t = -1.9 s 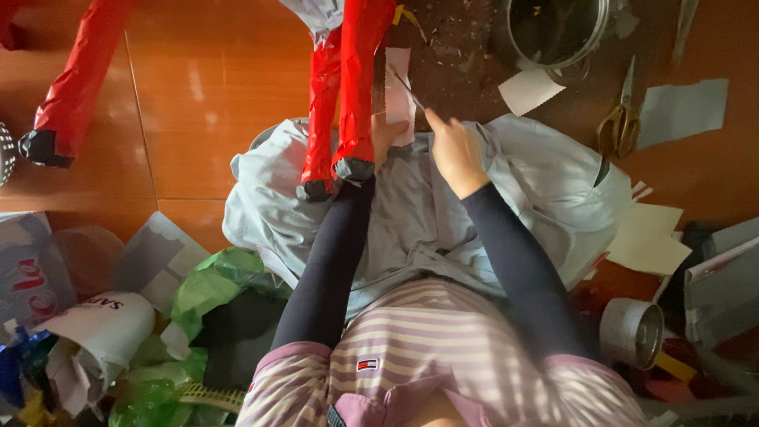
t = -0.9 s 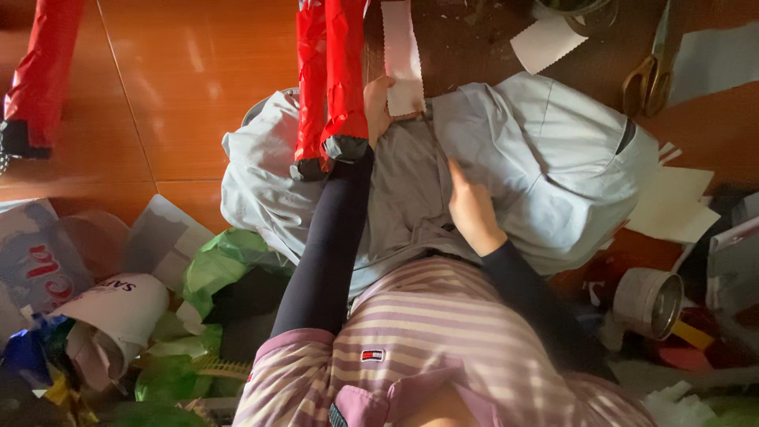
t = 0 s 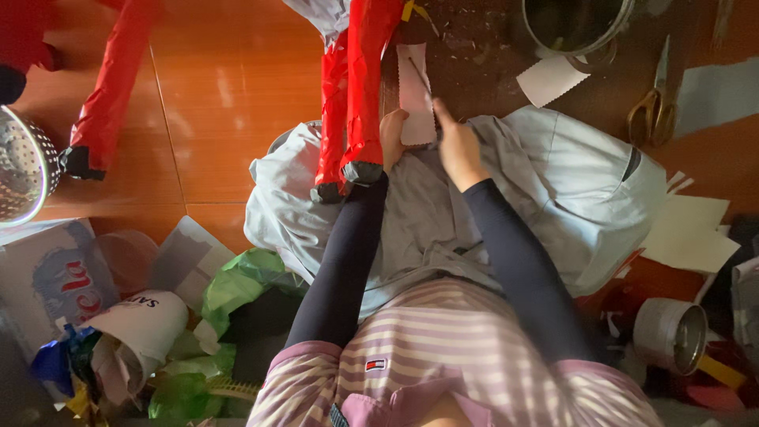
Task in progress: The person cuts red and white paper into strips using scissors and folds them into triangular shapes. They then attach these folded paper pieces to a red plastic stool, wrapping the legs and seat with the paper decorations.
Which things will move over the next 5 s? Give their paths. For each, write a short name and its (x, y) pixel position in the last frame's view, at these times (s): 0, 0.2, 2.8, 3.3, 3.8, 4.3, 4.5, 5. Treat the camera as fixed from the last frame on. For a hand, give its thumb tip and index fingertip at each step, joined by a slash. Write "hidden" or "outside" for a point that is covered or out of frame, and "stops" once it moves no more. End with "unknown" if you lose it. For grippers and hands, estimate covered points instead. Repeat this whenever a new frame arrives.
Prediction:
red paper horse figure: (356, 65) (356, 65) (326, 87) outside outside outside outside outside
thin glue stick: (421, 79) (442, 81) (593, 81) stops
short red and white paper strip: (415, 95) (416, 92) (443, 214) (453, 180) outside (376, 16) (373, 15) (376, 21)
left hand: (413, 137)/(407, 111) (413, 136)/(407, 110) outside (387, 131)/(336, 78) (364, 98)/(304, 30) outside outside outside
right hand: (452, 132)/(440, 98) (465, 133)/(454, 99) (465, 223)/(459, 219) (460, 150)/(456, 150) outside outside outside outside

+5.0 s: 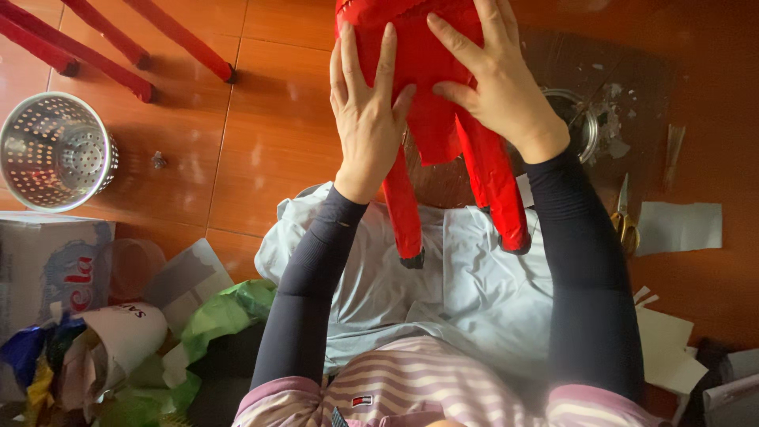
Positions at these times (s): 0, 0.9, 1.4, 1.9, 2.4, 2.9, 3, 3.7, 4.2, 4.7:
red paper horse figure: (415, 47) (418, 51) (420, 53) (425, 52) (425, 51) (424, 45) (425, 47) (379, 16) (375, 26) (398, 36)
left hand: (408, 89)/(389, 30) (414, 105)/(341, 26) (419, 104)/(344, 27) (418, 95)/(347, 22) (424, 102)/(349, 29) (423, 97)/(348, 26) (421, 98)/(349, 27) (374, 49)/outside (364, 74)/(282, 19) (370, 87)/(314, 39)
right hand: (435, 89)/(430, 23) (454, 94)/(447, 10) (457, 88)/(450, 12) (448, 174)/(445, 136) (451, 84)/(434, 66) (435, 85)/(437, 64) (440, 79)/(438, 58) (406, 52)/(414, 35) (376, 49)/(381, 32) (398, 94)/(414, 65)

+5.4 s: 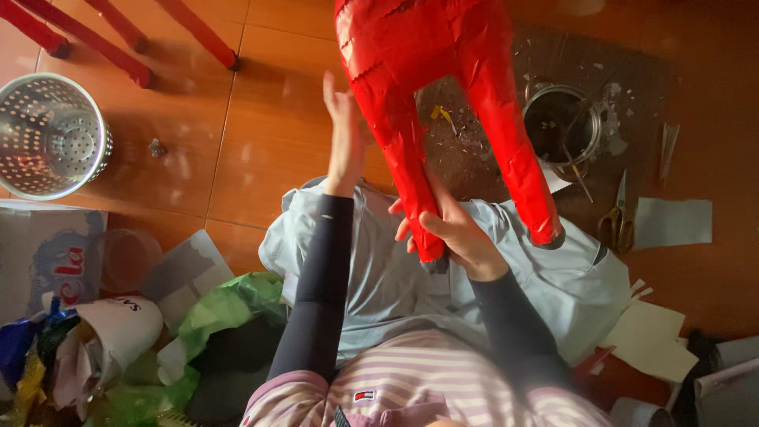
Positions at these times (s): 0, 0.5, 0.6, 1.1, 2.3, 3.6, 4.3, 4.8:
red paper horse figure: (417, 42) (426, 81) (455, 104) (520, 102) (495, 83) (473, 81) (514, 159) (514, 159)
left hand: (352, 97)/(353, 74) (436, 170)/(427, 145) (432, 167)/(420, 140) (353, 134)/(326, 113) (373, 142)/(358, 127) (371, 140)/(352, 126) (392, 168)/(373, 142) (458, 313)/(477, 284)
right hand: (428, 215)/(411, 159) (415, 258)/(410, 182) (440, 288)/(419, 207) (490, 160)/(496, 155) (501, 162)/(504, 156) (486, 140)/(498, 130) (498, 215)/(503, 204) (498, 197)/(513, 188)

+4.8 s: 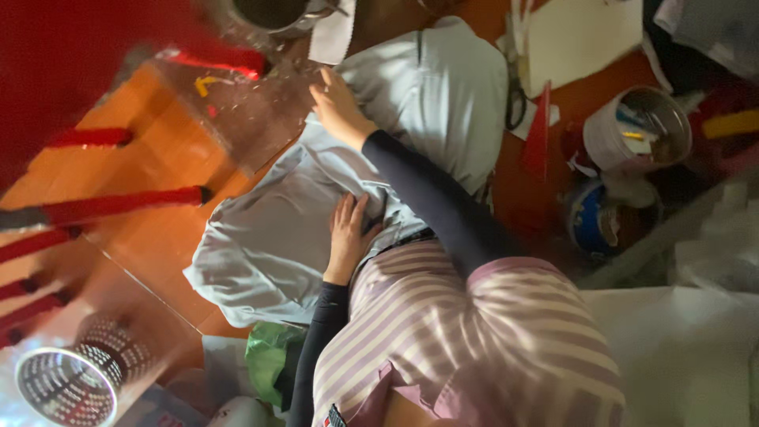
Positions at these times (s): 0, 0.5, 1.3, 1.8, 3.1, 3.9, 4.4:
long red and white serrated paper strip: (332, 33) (332, 33) (326, 27) (321, 37) (252, 203) (264, 194) (255, 206)
left hand: (379, 226)/(363, 196) (366, 214)/(359, 195) (377, 231)/(367, 200) (353, 222)/(347, 208) (256, 230)/(253, 225) (243, 250)/(242, 239) (248, 272)/(241, 257)
right hand: (311, 105)/(310, 83) (314, 94)/(315, 64) (329, 63)/(327, 44) (325, 32)/(353, 20) (291, 155)/(278, 154) (312, 108)/(309, 99) (303, 106)/(294, 91)

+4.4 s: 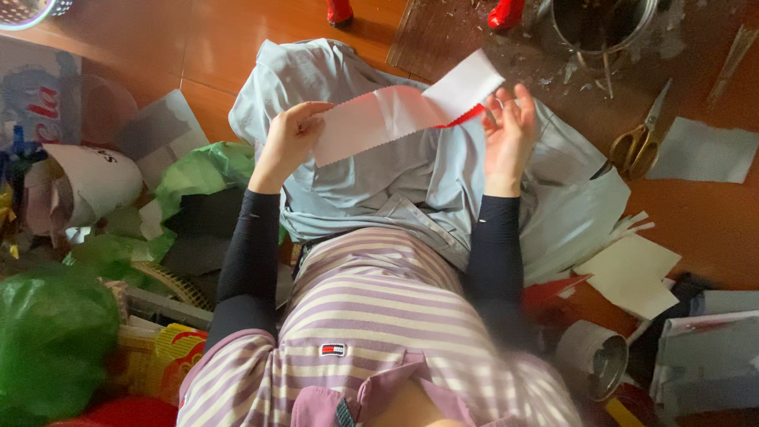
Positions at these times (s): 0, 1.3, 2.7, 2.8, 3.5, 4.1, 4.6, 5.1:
long red and white serrated paper strip: (409, 109) (410, 122) (526, 135) (519, 133) (466, 139) (448, 151) (452, 155) (465, 141)
gold-handled scissors: (640, 139) (640, 139) (683, 144) (685, 153) (480, 218) (465, 208) (458, 203) (455, 195)
left hand: (319, 125)/(330, 109) (301, 131)/(303, 123) (476, 143)/(480, 130) (472, 134)/(474, 117) (438, 158)/(456, 138) (429, 163)/(452, 144) (430, 171)/(463, 145) (427, 168)/(460, 141)
right hand: (508, 105)/(516, 88) (509, 106)/(511, 97) (664, 167)/(713, 140) (674, 171)/(722, 142) (460, 251)/(464, 207) (449, 237)/(454, 202) (441, 230)/(447, 198) (441, 225)/(448, 195)

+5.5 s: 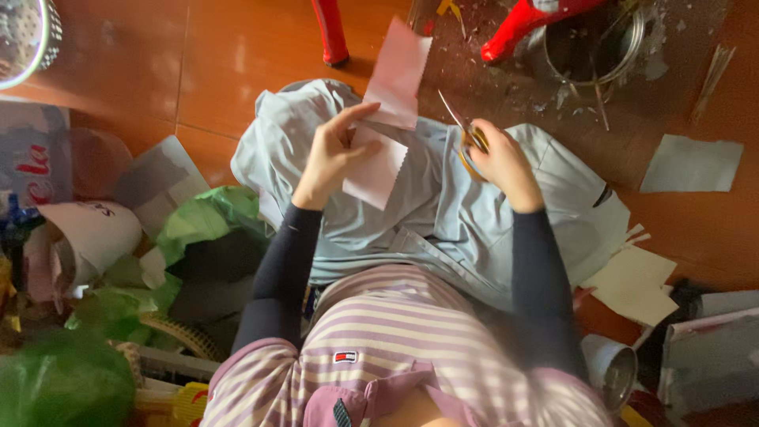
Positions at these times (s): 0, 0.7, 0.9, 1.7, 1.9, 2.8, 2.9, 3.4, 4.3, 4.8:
long red and white serrated paper strip: (398, 74) (440, 148) (455, 135) (472, 125) (452, 130) (422, 180) (423, 171) (425, 163) (381, 133) (375, 160)
gold-handled scissors: (466, 134) (453, 90) stops
small serrated paper piece: (376, 168) (405, 219) (384, 206) hidden hidden hidden hidden hidden hidden hidden
left hand: (376, 148)/(378, 107) (403, 209)/(415, 169) (384, 195)/(374, 138) (390, 179)/(393, 169) (405, 166)/(399, 139) (414, 149)/(446, 135) (410, 145)/(446, 137) (423, 155)/(440, 141) (321, 127)/(325, 117) (319, 168)/(314, 169)
right hand: (473, 146)/(475, 122) (453, 125)/(483, 91) (465, 125)/(469, 103) (473, 141)/(468, 141) (451, 150)/(449, 147) (444, 150)/(449, 142) (445, 147)/(450, 141) (441, 147)/(447, 134) (446, 145)/(448, 142) (438, 142)/(440, 147)

